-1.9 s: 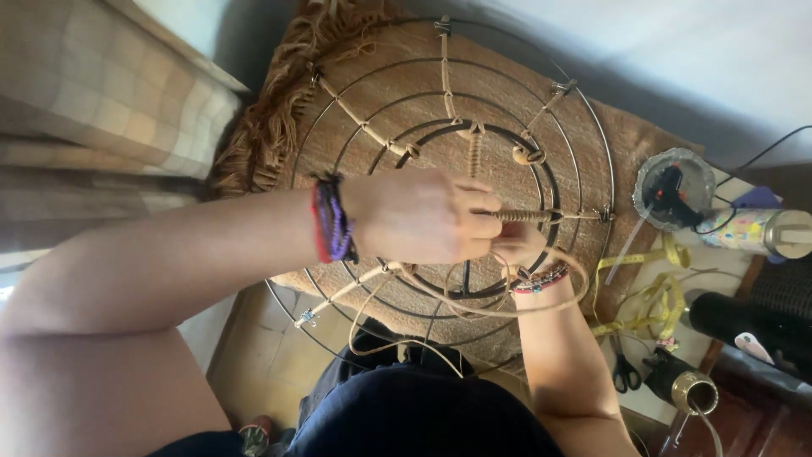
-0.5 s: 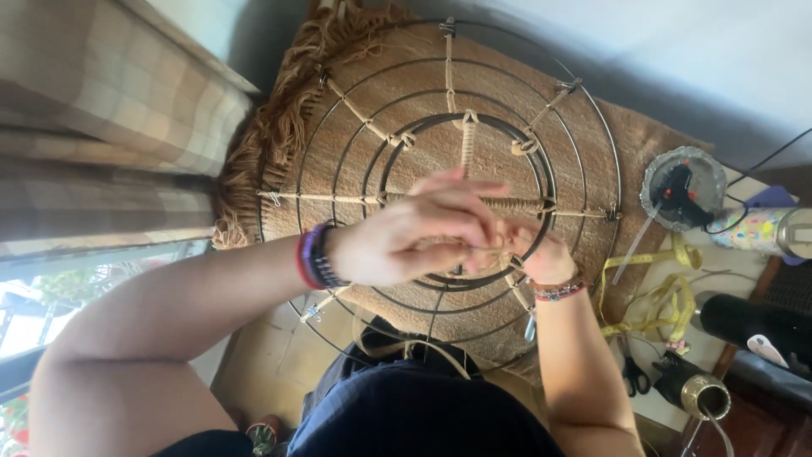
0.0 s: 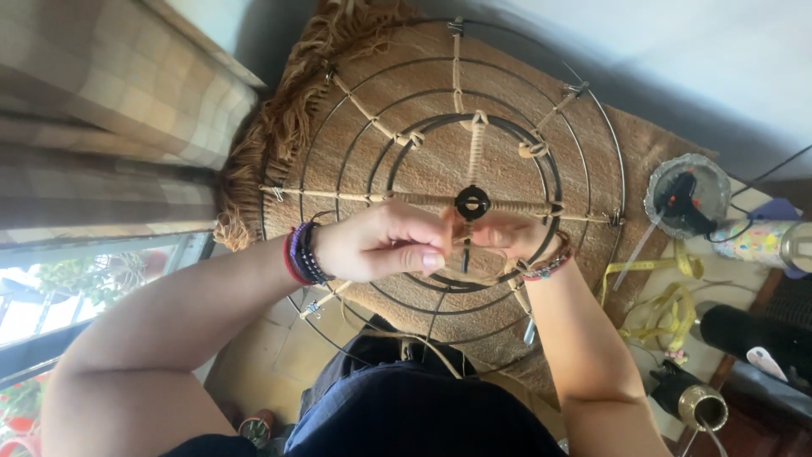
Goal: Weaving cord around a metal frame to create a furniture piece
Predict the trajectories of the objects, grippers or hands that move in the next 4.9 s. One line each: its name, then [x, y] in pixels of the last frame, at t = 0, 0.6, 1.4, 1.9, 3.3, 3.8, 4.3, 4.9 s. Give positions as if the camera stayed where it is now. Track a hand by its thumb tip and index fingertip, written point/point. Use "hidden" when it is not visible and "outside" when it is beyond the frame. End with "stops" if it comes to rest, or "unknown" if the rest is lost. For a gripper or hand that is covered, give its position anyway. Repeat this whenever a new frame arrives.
tan weaving cord: [459, 251] [439, 279] [451, 273] [460, 265] [462, 283] [469, 273] [474, 279] [470, 285]
left hand: [444, 257]/[443, 279] [420, 264]/[410, 252] [465, 223]/[474, 227] [477, 214]/[472, 217] [426, 293]/[428, 306] [433, 276]/[415, 253] [453, 292]/[426, 272] [480, 264]/[472, 258]
right hand: [481, 238]/[450, 257] [479, 249]/[451, 249] [491, 241]/[478, 241] [503, 263]/[482, 259] [512, 250]/[458, 276] [495, 265]/[454, 249] [493, 246]/[482, 248] [483, 251]/[459, 214]

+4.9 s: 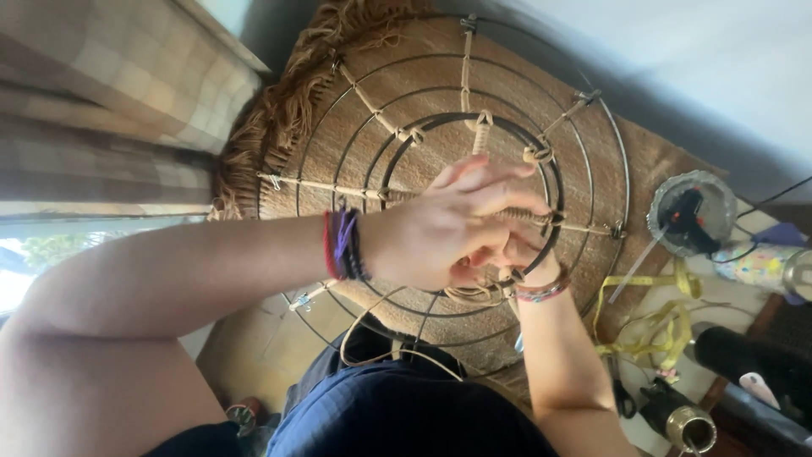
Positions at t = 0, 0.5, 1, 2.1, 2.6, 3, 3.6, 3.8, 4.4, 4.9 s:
tan weaving cord: [467, 292] [470, 290] [469, 300] [469, 301] [466, 300] [462, 308] [459, 306] [452, 308] [452, 302] [446, 318]
large black binder clip: hidden hidden hidden hidden hidden [548, 305] [470, 250] [463, 250] stops
left hand: [480, 273]/[472, 267] [459, 304]/[435, 287] [447, 274]/[459, 259] [446, 279]/[466, 265] [440, 279]/[466, 267] [441, 283]/[451, 277] [432, 286]/[438, 284] [427, 281]/[434, 282] [386, 334]/[383, 281] [389, 269]/[391, 276]
right hand: [482, 257]/[461, 217] [503, 270]/[452, 253] [501, 263]/[462, 280] [578, 348]/[574, 334] [579, 332]/[576, 330] [563, 311]/[564, 307] [494, 266]/[485, 250] [485, 262]/[478, 246] [549, 300]/[541, 284] [511, 321]/[508, 309]

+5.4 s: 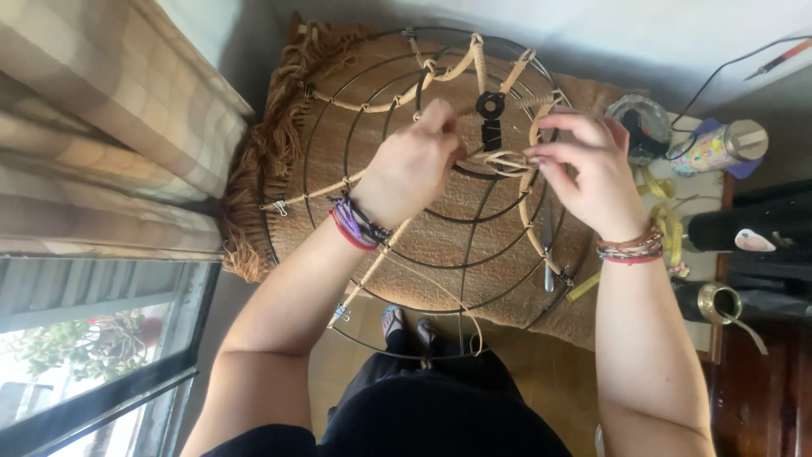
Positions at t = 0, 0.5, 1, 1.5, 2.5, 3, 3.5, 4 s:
tan weaving cord: [500, 161] [500, 168] [505, 162] [511, 166] [521, 140] [562, 180] [564, 212] [531, 223]
left hand: [460, 149]/[447, 160] [463, 151]/[456, 155] [418, 198]/[415, 184] [458, 130]/[460, 132] [479, 119]/[456, 160] [565, 183]/[539, 177] [605, 259]/[569, 218] [545, 245]/[514, 230]
right hand: [545, 155]/[533, 153] [518, 172]/[517, 160] [524, 159]/[535, 154] [543, 156]/[548, 155] [572, 104]/[561, 117] [554, 180]/[565, 176] [566, 230]/[559, 228] [530, 215]/[538, 214]

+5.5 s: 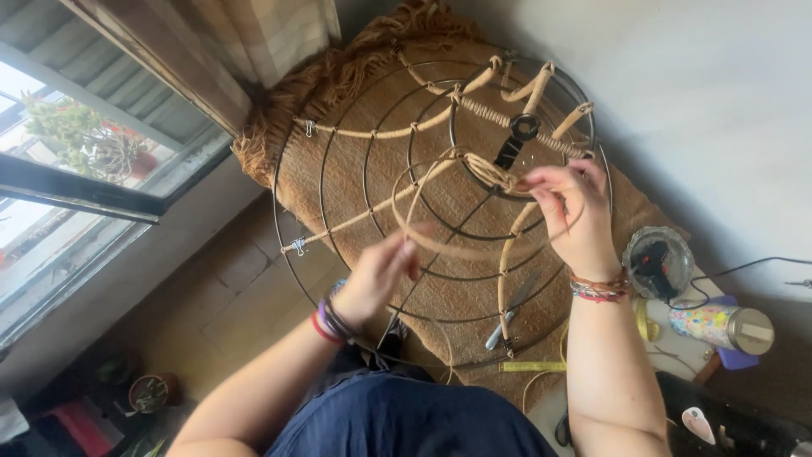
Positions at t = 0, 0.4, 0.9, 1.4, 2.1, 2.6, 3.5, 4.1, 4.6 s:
tan weaving cord: [463, 251] [436, 271] [401, 271] [403, 341] [323, 375] [293, 373] [374, 389] [317, 225] [498, 187]
left hand: [412, 248]/[432, 238] [452, 316]/[455, 332] [425, 313]/[424, 334] outside outside outside [332, 287]/[336, 285] [305, 190]/[303, 178] [480, 316]/[481, 300]
right hand: [532, 186]/[531, 177] [520, 277]/[548, 254] [430, 406]/[423, 411] outside outside outside outside [509, 321]/[529, 305] [535, 224]/[527, 211]

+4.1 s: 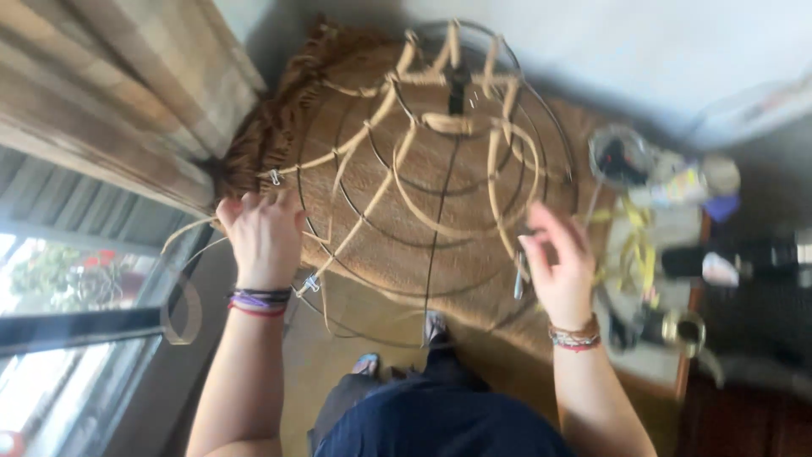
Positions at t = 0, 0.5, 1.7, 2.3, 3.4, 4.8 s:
tan weaving cord: [324, 241] [461, 122] [480, 211] [468, 121] [504, 123] [473, 187]
left hand: [301, 216]/[295, 206] [496, 223]/[491, 211] [449, 236]/[443, 242] [474, 195]/[472, 200] [514, 160]/[506, 179] [405, 227]/[400, 238]
right hand: [522, 236]/[531, 212] [504, 144]/[493, 137] [520, 199]/[522, 190] [493, 117]/[490, 120] [505, 157]/[502, 154] [549, 146]/[561, 149]

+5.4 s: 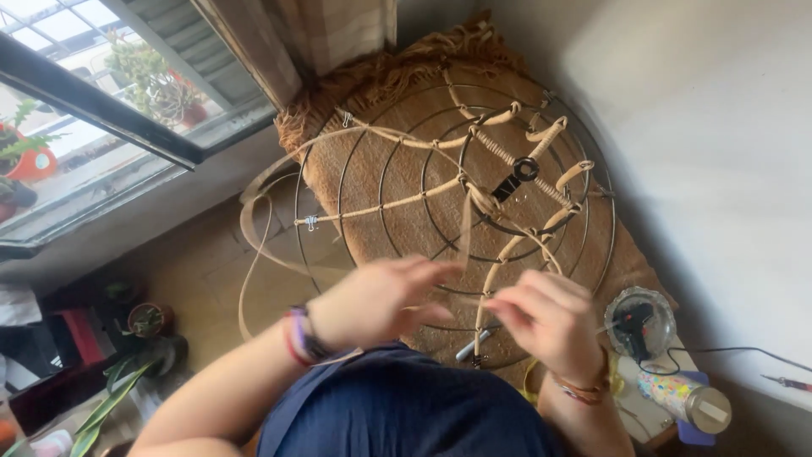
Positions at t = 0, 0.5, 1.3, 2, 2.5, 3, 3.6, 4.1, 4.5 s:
tan weaving cord: [467, 293] [448, 270] [450, 271] [456, 269] [505, 315] [444, 269] [470, 316] [460, 292] [426, 198]
left hand: [441, 311]/[445, 260] [405, 265]/[403, 240] [381, 257]/[380, 266] [394, 254]/[393, 259] [385, 260]/[383, 263] [381, 254]/[377, 258] [461, 318]/[460, 305] [429, 288]/[434, 286] [429, 216]/[429, 192]
right hand: [490, 303]/[503, 306] [495, 287]/[500, 293] [520, 290]/[529, 299] [517, 284]/[527, 294] [525, 295]/[538, 305] [497, 287]/[511, 297] [480, 308]/[494, 316] [487, 304]/[494, 311] [488, 276]/[482, 266]

